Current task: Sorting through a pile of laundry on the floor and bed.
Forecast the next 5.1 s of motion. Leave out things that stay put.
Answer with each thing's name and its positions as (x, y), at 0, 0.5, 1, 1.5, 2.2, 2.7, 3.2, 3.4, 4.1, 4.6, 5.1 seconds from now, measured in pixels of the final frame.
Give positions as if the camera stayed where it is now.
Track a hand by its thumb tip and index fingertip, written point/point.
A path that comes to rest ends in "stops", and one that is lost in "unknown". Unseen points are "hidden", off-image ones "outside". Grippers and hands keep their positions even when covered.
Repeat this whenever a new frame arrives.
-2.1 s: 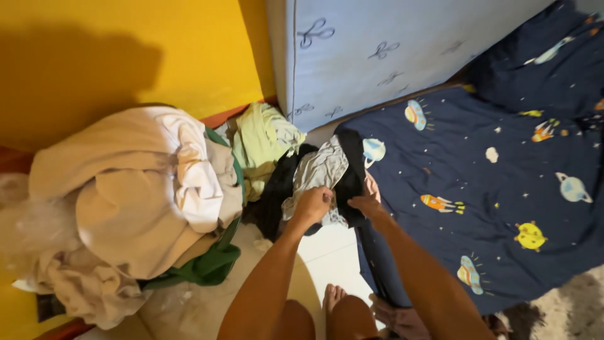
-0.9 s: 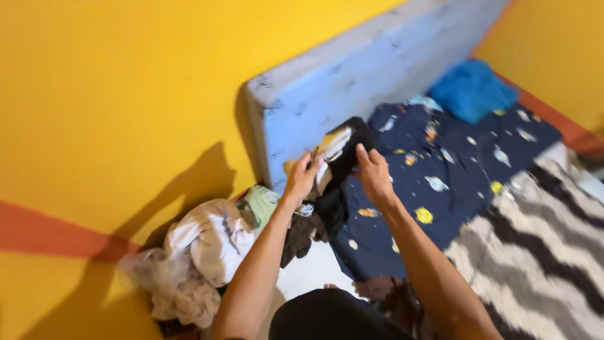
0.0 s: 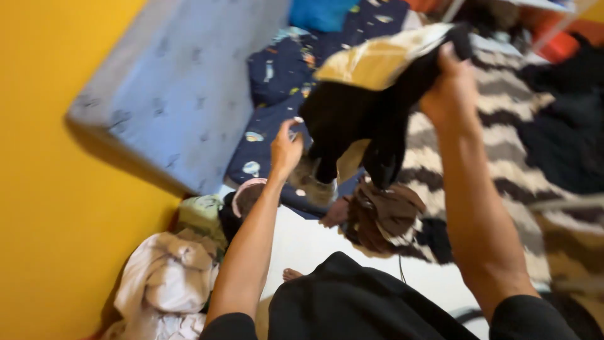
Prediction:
grey-blue patterned cloth: (316, 184) (442, 138) (395, 187) (360, 202) stops
black garment: (363, 118) (430, 182) (413, 206) (396, 224) stops
cream white cloth: (377, 59) (363, 163) (373, 181) (380, 195) stops
pink garment: (245, 187) (245, 187) (245, 187) (245, 187) (245, 187) (243, 196) (216, 198) (216, 189) (227, 140) (239, 148) (341, 119)
olive brown garment: (249, 200) (249, 200) (249, 200) (249, 200) (249, 200) (254, 211) (248, 224) (224, 222) (213, 223) (227, 202) (298, 187)
left hand: (300, 131)/(297, 120) (454, 146)/(460, 130) (377, 160)/(379, 152) (272, 162)/(272, 158) (224, 225)/(223, 223) (233, 219)/(233, 218) (223, 204)/(215, 208) (196, 205)/(188, 205) (161, 187)/(154, 183) (201, 151)/(203, 139) (313, 137)/(312, 130)
right hand: (448, 44)/(436, 30) (426, 150)/(426, 139) (433, 178)/(432, 172) (337, 172)/(336, 164) (266, 202)/(261, 195) (260, 201)/(261, 182) (229, 207)/(222, 205) (222, 180)/(222, 177) (274, 96)/(269, 94) (257, 142)/(254, 117) (351, 151)/(348, 126)

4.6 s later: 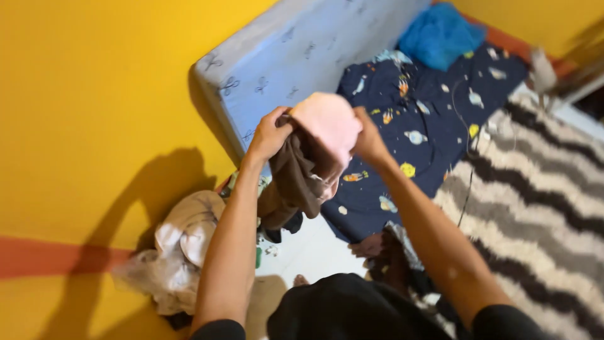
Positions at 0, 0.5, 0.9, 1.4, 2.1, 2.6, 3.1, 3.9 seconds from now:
pink garment: (327, 132) (442, 143) (484, 232) (436, 281) stops
olive brown garment: (293, 179) (360, 195) (408, 201) (408, 197) (463, 267) (442, 321) stops
charcoal grey garment: (291, 223) (291, 223) (291, 223) (291, 223) (291, 223) (291, 223) (291, 223) (262, 203)
left hand: (293, 121)/(298, 112) (399, 151)/(399, 145) (451, 178)/(453, 175) (446, 144)/(450, 147) (431, 200)/(435, 197) (347, 171)/(351, 169) (246, 202)/(245, 203) (257, 213)/(259, 212)
right hand: (341, 135)/(347, 111) (436, 181)/(442, 153) (497, 235)/(511, 225) (413, 195)/(413, 183) (510, 270)/(504, 262) (411, 224)/(408, 214) (317, 203)/(312, 194) (284, 213)/(281, 210)

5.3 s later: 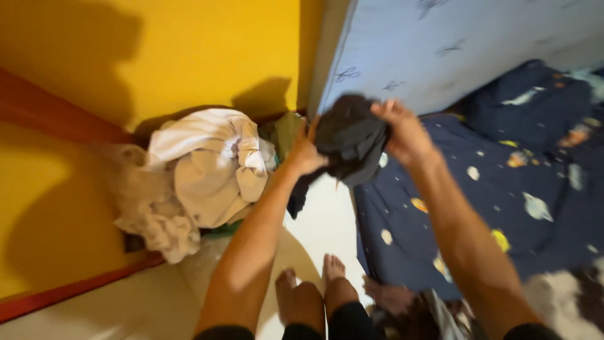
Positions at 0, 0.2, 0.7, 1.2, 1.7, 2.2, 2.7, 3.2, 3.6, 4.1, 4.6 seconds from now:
charcoal grey garment: (351, 137) (395, 101) (456, 140) (529, 279) outside outside stops
black sock: hidden (299, 197) (299, 197) (299, 197) (299, 197) (299, 197) (299, 197) (299, 197) (299, 197) (297, 196) (311, 169)
left hand: (329, 156)/(318, 113) (355, 96)/(350, 77) (571, 109)/(577, 73) outside outside outside (389, 187)/(394, 180) (303, 194)/(305, 190) (287, 160)/(288, 156) (290, 154)/(293, 150) (314, 169)/(299, 142)
right hand: (377, 106)/(388, 111) (491, 60)/(481, 37) (544, 267)/outside outside outside outside (453, 300)/(459, 275) (375, 225)/(373, 212) (333, 205)/(330, 196) (302, 206)/(301, 197) (313, 152)/(313, 146)

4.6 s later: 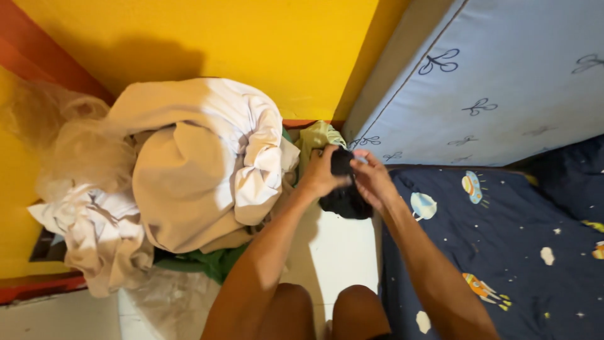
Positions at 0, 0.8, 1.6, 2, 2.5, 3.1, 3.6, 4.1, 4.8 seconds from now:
black sock: (345, 187) (567, 319) hidden outside stops
left hand: (349, 188)/(337, 143) outside unknown
right hand: (354, 163)/(356, 155) outside unknown

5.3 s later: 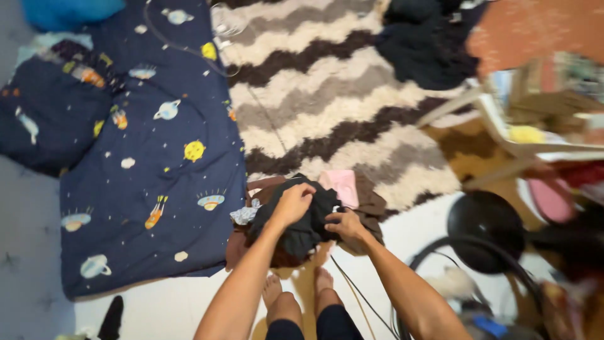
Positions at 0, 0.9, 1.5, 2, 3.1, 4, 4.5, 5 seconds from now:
grey-blue patterned cloth: (244, 213) (244, 213) (244, 213) (244, 213) (244, 213) (244, 213) (244, 213) (269, 181)
black garment: hidden hidden hidden hidden hidden (286, 244) (296, 235) (271, 213)
cream white cloth: hidden hidden hidden (263, 203) (263, 203) (263, 203) (265, 190) (249, 187)
charcoal grey garment: (294, 225) (294, 225) (290, 225) (286, 228) (278, 180) (185, 217) (202, 215) (215, 203)
black sock: (327, 206) (303, 193) (249, 198) (237, 199) (194, 76) (111, 213) (148, 213) (154, 195)
left hand: (311, 195)/(313, 190) (306, 204)/(297, 184) (263, 203)/(254, 194) (251, 204)/(243, 194) (218, 103)/(255, 95) (180, 204)/(180, 196) (202, 205)/(200, 200) (227, 203)/(221, 193)
right hand: (327, 228)/(327, 217) (325, 178)/(321, 168) (280, 237)/(291, 205) (300, 214)/(294, 203) (287, 191)/(291, 148) (294, 227)/(298, 220) (287, 214)/(286, 208) (296, 167)/(298, 172)

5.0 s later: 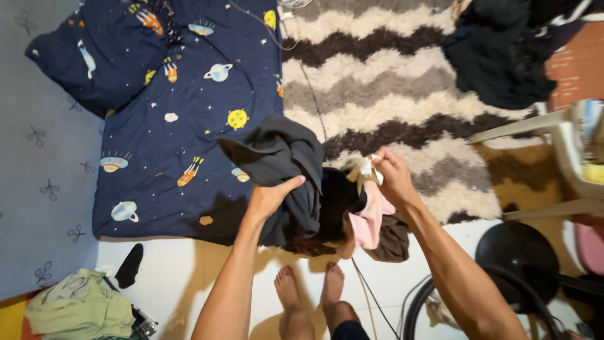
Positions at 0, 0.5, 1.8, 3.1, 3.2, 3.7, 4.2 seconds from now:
grey-blue patterned cloth: (330, 178) (370, 142) (297, 162) (265, 160) (265, 160) (369, 157) outside
black garment: (337, 200) (336, 217) (290, 205) (298, 207) (301, 206) (326, 234) outside
cream white cloth: (363, 171) (336, 220) (257, 152) (209, 157) (206, 158) (301, 130) hidden
charcoal grey garment: (286, 175) (308, 107) (254, 176) (244, 197) (245, 198) (295, 68) outside
black sock: (236, 151) (251, 135) hidden hidden hidden hidden hidden
dark chocolate brown garment: (311, 246) (311, 246) (311, 246) (325, 212) (326, 213) (466, 194) outside
left hand: (299, 178)/(292, 165) (326, 168)/(325, 159) (281, 166)/(275, 163) (257, 160)/(252, 153) (258, 161)/(254, 156) (359, 152)/(346, 119) outside
right hand: (376, 158)/(376, 164) (321, 178)/(326, 189) (301, 161)/(300, 154) (329, 207)/(329, 205) (329, 200)/(327, 199) (492, 136)/(484, 129) outside

